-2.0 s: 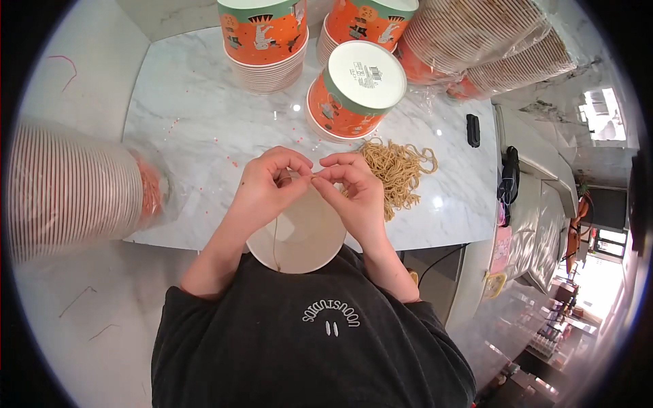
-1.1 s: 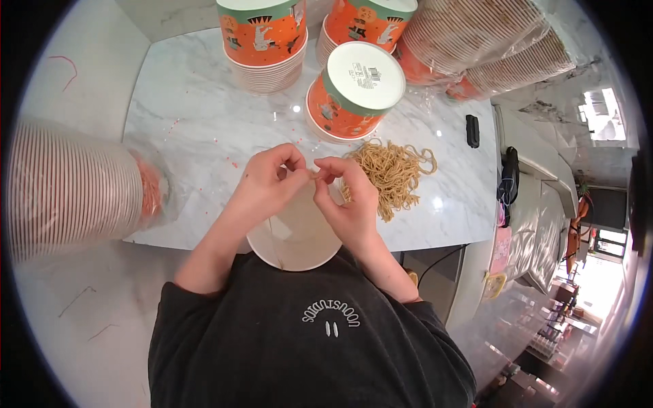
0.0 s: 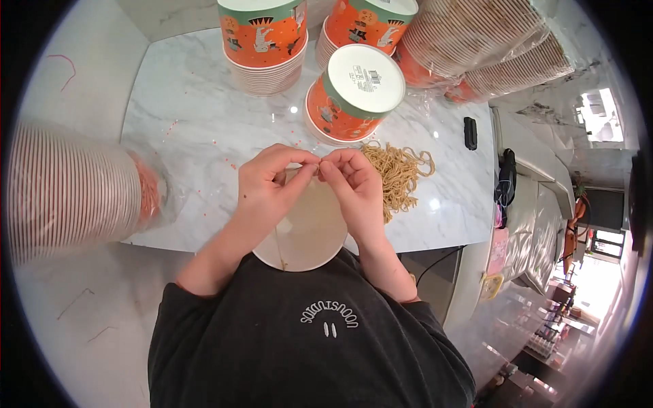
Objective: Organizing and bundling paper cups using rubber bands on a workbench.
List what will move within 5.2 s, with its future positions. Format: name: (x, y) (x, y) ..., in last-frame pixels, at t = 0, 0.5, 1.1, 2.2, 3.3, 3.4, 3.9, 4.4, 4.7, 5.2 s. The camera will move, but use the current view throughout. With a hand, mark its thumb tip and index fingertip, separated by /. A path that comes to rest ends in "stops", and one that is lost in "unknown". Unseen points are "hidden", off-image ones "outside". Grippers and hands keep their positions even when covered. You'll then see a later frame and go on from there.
tan string handle: (276, 234) (278, 236) (276, 233) (273, 228) (272, 230) (271, 230) (274, 224) (271, 227) (268, 227) (265, 223)
left hand: (309, 169)/(311, 158) (311, 172)/(314, 163) (310, 172)/(304, 165) (306, 175)/(306, 170) (307, 173)/(307, 168) (305, 172)/(306, 166) (299, 179)/(303, 171) (304, 187)/(305, 178) (301, 188)/(302, 182) (297, 188)/(298, 166)
right hand: (324, 167)/(324, 161) (325, 171)/(320, 166) (325, 174)/(320, 171) (325, 176)/(319, 175) (320, 177)/(314, 176) (315, 181)/(312, 175) (319, 181)/(321, 180) (317, 185)/(320, 180) (321, 182)/(325, 176) (328, 178)/(329, 174)

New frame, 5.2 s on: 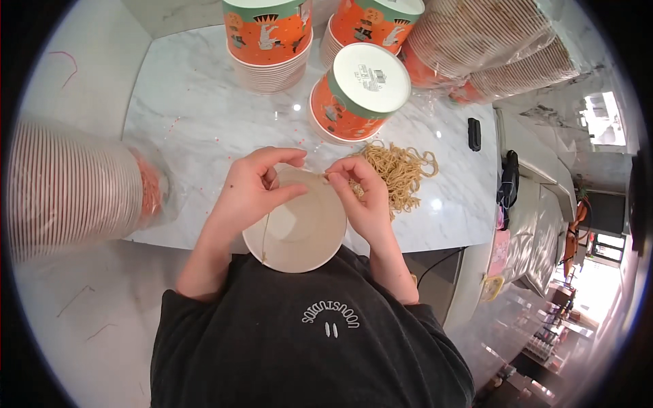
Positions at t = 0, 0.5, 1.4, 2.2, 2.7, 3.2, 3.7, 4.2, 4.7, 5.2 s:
orange paper bucket: (295, 222) (297, 225) (295, 226) (289, 201) (276, 217) (251, 188) (208, 121) (224, 109) stops
orange paper bucket: (360, 92) (360, 92) (360, 92) (360, 92) (360, 92) (360, 92) (360, 92) (360, 92) (371, 76) (438, 79)
tan string handle: (267, 222) (266, 233) (278, 199) (285, 203) (270, 228) (252, 280) hidden hidden hidden hidden
left hand: (300, 188)/(302, 165) (306, 180)/(305, 173) (308, 189)/(308, 182) (281, 200)/(250, 184) (254, 233)/(228, 216) (210, 313)/(206, 301) (215, 195)/(218, 184) (205, 149)/(177, 133) (203, 169)/(176, 150) (239, 168)/(223, 133)
right hand: (331, 178)/(333, 173) (332, 177)/(332, 174) (338, 183)/(336, 164) (326, 191)/(328, 183) (316, 202)/(321, 193) (314, 158)/(282, 157) (207, 166)/(213, 123) (352, 106)/(429, 82) (348, 87)/(421, 52) (423, 176)/(515, 128)

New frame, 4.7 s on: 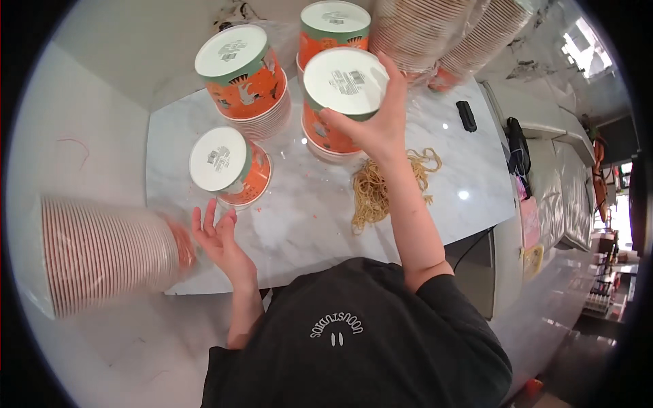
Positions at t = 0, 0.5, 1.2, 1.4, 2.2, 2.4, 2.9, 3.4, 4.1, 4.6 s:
orange paper bucket: (343, 98) (383, 85) (292, 189) (302, 190) (302, 190) (302, 190) (302, 190) (300, 190) (293, 194) (292, 198)
tan string handle: hidden hidden hidden (372, 212) (339, 237) (332, 232) (330, 233) (346, 215) (316, 198) (315, 200)
left hand: (224, 216)/(198, 205) (254, 208)/(234, 183) (313, 238)/(310, 217) (341, 236)/(330, 187) (328, 232)/(333, 248) (326, 231)/(328, 249) (324, 231)/(326, 242) (329, 230)/(327, 212) (307, 232)/(303, 197) (311, 235)/(306, 199)
right hand: (325, 115)/(378, 60) (390, 174)/(477, 96) (388, 169)/(392, 168) (375, 202)/(372, 199) (358, 237)/(349, 202) (335, 247)/(325, 225) (338, 242)/(338, 233) (355, 216)/(353, 216) (324, 206)/(326, 200) (324, 207)/(325, 201)

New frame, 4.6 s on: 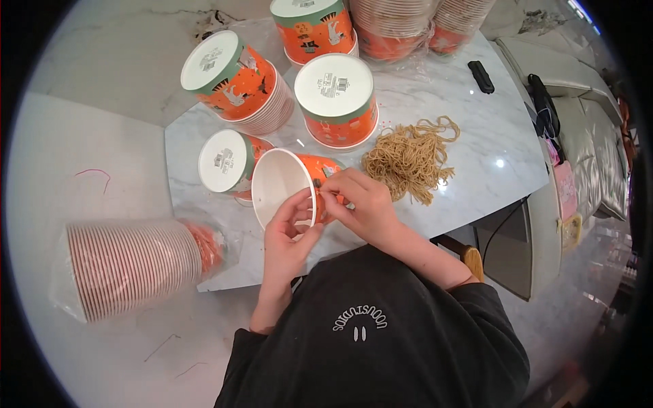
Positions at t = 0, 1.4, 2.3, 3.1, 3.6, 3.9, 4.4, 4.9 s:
orange paper bucket: (296, 190) (308, 233) (315, 248) (328, 227) (329, 233) (327, 234) stops
tan string handle: (317, 189) (332, 191) (333, 193) (293, 171) (285, 182) (292, 183) (297, 183) (293, 188)
left hand: (320, 224)/(311, 189) (332, 195)/(329, 187) (314, 191)/(325, 199) (282, 179)/(294, 185) (289, 186)/(277, 169) (297, 188)/(288, 170) (291, 188)/(292, 181) (284, 182)/(289, 183)
right hand: (328, 196)/(327, 189) (338, 202)/(334, 190) (351, 192)/(346, 182) (297, 166)/(299, 160) (296, 184)/(294, 179) (302, 187)/(299, 181) (301, 182)/(299, 178) (300, 187)/(301, 169)

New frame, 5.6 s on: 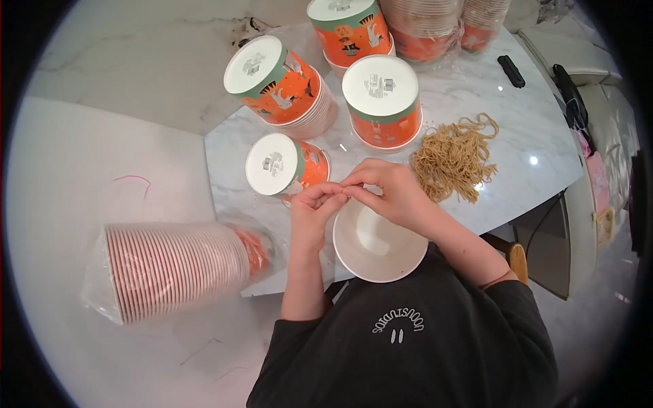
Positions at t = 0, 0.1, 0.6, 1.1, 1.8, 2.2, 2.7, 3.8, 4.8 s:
orange paper bucket: (380, 238) (381, 238) (384, 240) (384, 241) (380, 240) (382, 238) (386, 241) (380, 210) (369, 195)
tan string handle: (344, 190) (344, 190) (347, 192) (347, 197) (344, 196) (350, 195) (345, 202) (332, 216) (379, 179)
left hand: (343, 197)/(343, 188) (343, 197)/(342, 189) (338, 193)/(345, 191) (337, 198)/(343, 195) (329, 202)/(325, 195) (339, 203)/(334, 195) (329, 205)/(327, 197) (269, 292)/(260, 280) (360, 233)/(358, 233)
right hand: (353, 194)/(347, 184) (355, 195)/(348, 186) (356, 195)/(357, 189) (353, 200)/(356, 193) (359, 201)/(364, 197) (362, 197)/(366, 193) (365, 203)/(366, 197) (386, 169)/(385, 162) (382, 238)/(363, 210)

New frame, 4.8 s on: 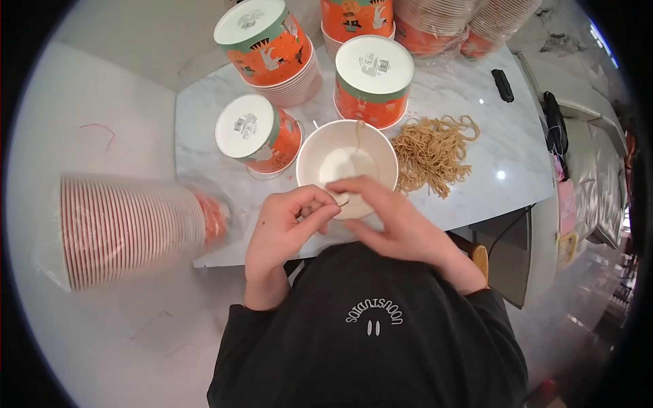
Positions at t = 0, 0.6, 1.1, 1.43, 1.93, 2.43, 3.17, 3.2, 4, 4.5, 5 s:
orange paper bucket: (347, 169) (348, 169) (351, 219) (345, 215) (346, 215) (346, 213) (354, 210) (356, 211) (345, 224) (342, 223) (348, 222)
tan string handle: (357, 155) (366, 159) (356, 190) (338, 172) (337, 172) (330, 171) (364, 168) (366, 169) (345, 226) (337, 223) (330, 224)
left hand: (330, 208)/(327, 208) (302, 206)/(313, 197) (326, 212)/(335, 184) (330, 224)/(341, 193) (335, 220)/(345, 191) (340, 207)/(351, 193) (353, 196)/(353, 194) (353, 196)/(353, 193) (349, 179)/(357, 168) (349, 178)/(357, 163) (344, 167)/(347, 153)
right hand: (353, 216)/(338, 183) (402, 196)/(407, 189) (362, 201)/(365, 194) (362, 206)/(365, 198) (367, 205)/(365, 198) (366, 207)/(364, 199) (386, 186)/(383, 171) (386, 186)/(383, 170) (370, 189)/(366, 179) (366, 189)/(364, 183) (368, 182)/(368, 177)

